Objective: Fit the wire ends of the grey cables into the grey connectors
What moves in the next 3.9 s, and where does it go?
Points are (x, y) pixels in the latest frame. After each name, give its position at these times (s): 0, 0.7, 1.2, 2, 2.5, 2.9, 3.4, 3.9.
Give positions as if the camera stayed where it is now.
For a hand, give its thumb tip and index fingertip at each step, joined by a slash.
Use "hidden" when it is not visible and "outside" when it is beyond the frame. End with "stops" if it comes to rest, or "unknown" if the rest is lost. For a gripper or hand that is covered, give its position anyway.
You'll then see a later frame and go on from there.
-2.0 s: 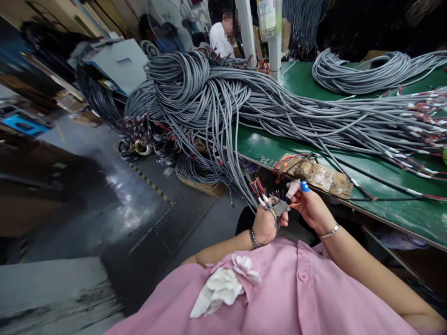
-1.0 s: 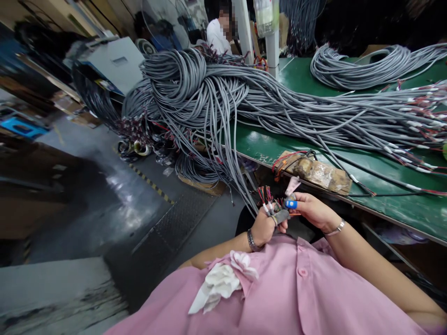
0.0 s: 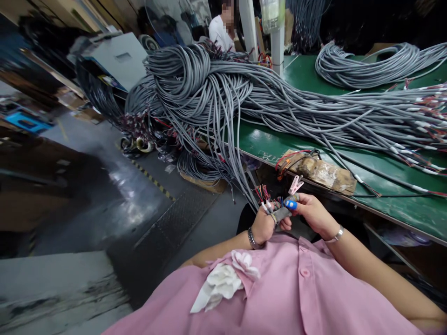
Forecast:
left hand: (287, 209)/(289, 219) (281, 203)/(281, 209) (289, 199)/(291, 204) (282, 201)/(283, 205) (288, 199)/(287, 204) (288, 201)/(287, 206) (281, 205)/(282, 210) (284, 200)/(288, 202)
right hand: (288, 204)/(290, 208) (293, 200)/(293, 203) (305, 183)/(296, 191) (304, 181)/(294, 187) (305, 177)/(295, 183) (307, 177)/(296, 182) (311, 191)/(304, 193) (318, 200)/(311, 200)

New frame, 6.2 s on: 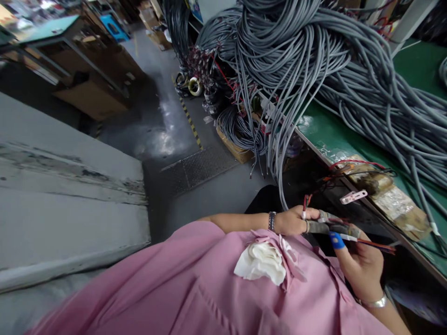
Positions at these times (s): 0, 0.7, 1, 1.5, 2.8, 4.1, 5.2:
bunch of grey cables with coloured wire ends: (305, 214) (266, 167) (306, 209) (312, 210) (312, 208) (308, 204) (323, 197)
single grey cable: (346, 236) (308, 215) hidden hidden hidden hidden hidden
left hand: (335, 234)/(342, 228) (286, 174)/(293, 179) (342, 226)/(345, 221) (335, 223)/(328, 224) (333, 219)/(321, 226) (330, 213)/(322, 218) (344, 215)/(333, 217)
right hand: (333, 240)/(335, 233) (338, 231)/(339, 230) (319, 228)/(316, 231) (340, 225)/(337, 227) (338, 219)/(335, 216) (338, 216)/(336, 219) (381, 200)/(350, 200)

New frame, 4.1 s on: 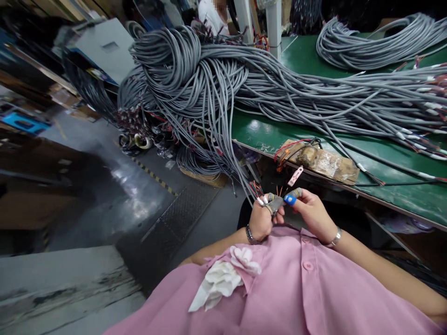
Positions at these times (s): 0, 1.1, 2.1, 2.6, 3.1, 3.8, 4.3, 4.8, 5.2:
bunch of grey cables with coloured wire ends: (263, 201) (270, 189) (271, 194) (271, 195) (270, 203) (267, 200) (271, 191) (272, 191) (268, 195)
left hand: (281, 199)/(280, 206) (289, 195)/(287, 201) (291, 195)/(288, 202) (290, 196)/(288, 203) (290, 202)/(288, 211) (287, 200)/(285, 209) (290, 196)/(286, 201) stops
right hand: (288, 199)/(289, 201) (307, 168)/(293, 179) (308, 169)/(293, 178) (310, 167)/(293, 177) (292, 198)/(293, 199) (297, 192)/(297, 196) (305, 171)/(295, 180) (308, 169)/(296, 178) (303, 172)/(295, 178)

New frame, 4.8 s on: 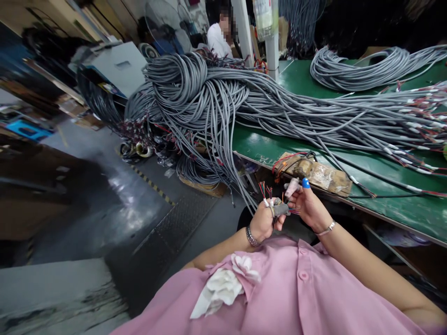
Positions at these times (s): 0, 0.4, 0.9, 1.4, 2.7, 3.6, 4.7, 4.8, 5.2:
bunch of grey cables with coloured wire ends: (269, 202) (266, 206) (267, 204) (267, 205) (280, 218) (267, 213) (259, 207) (262, 206) (268, 203)
left hand: (286, 207)/(283, 213) (284, 206)/(281, 213) (285, 203)/(282, 209) (283, 204)/(282, 211) (296, 225)/(291, 231) (286, 214)/(288, 224) (277, 204)/(279, 213) (281, 204)/(281, 212) (287, 205)/(286, 212)
right hand: (303, 180)/(292, 189) (298, 184)/(291, 189) (301, 183)/(293, 192) (304, 179)/(291, 188) (286, 212)/(288, 215) (285, 209)/(287, 211) (308, 188)/(295, 198) (305, 184)/(291, 195) (302, 181)/(290, 191)

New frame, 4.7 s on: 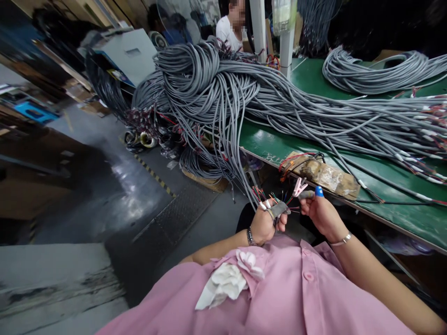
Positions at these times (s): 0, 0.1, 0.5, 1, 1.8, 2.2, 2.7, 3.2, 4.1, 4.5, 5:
bunch of grey cables with coloured wire ends: (265, 205) (269, 203) (274, 201) (274, 202) (275, 203) (272, 206) (271, 203) (272, 202) (271, 203) (272, 204) (273, 213)
left hand: (284, 203)/(285, 212) (289, 203)/(288, 211) (294, 204)/(292, 212) (293, 205)/(291, 213) (292, 202)/(292, 210) (289, 205)/(289, 213) (289, 201)/(290, 208) (288, 200)/(289, 208) (287, 198)/(288, 206) (288, 199)/(288, 208) (291, 209)/(288, 220)
right hand: (316, 189)/(301, 198) (313, 185)/(298, 195) (311, 182)/(297, 191) (314, 180)/(298, 190) (308, 180)/(295, 185) (312, 181)/(298, 189) (306, 184)/(297, 190) (306, 183)/(300, 187) (309, 185)/(299, 192) (309, 181)/(298, 186) (299, 201)/(297, 208)

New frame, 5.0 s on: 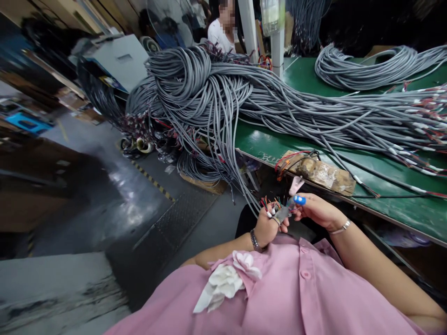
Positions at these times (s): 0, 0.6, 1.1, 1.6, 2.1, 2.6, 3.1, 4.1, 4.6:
bunch of grey cables with coloured wire ends: (270, 212) (272, 210) (270, 213) (264, 209) (265, 205) (273, 202) (272, 206) stops
left hand: (288, 208)/(285, 219) (289, 207)/(287, 216) (288, 213)/(290, 221) (280, 205)/(281, 212) (281, 203)/(283, 211) (291, 203)/(292, 211) (290, 207)/(288, 215) (288, 202)/(287, 210) (285, 201)/(286, 209)
right hand: (296, 200)/(294, 207) (297, 208)/(294, 208) (286, 207)/(288, 209) (285, 203)/(289, 207) (306, 186)/(295, 194) (304, 180)/(293, 186) (309, 179)/(293, 188) (305, 179)/(294, 187) (304, 182)/(295, 188)

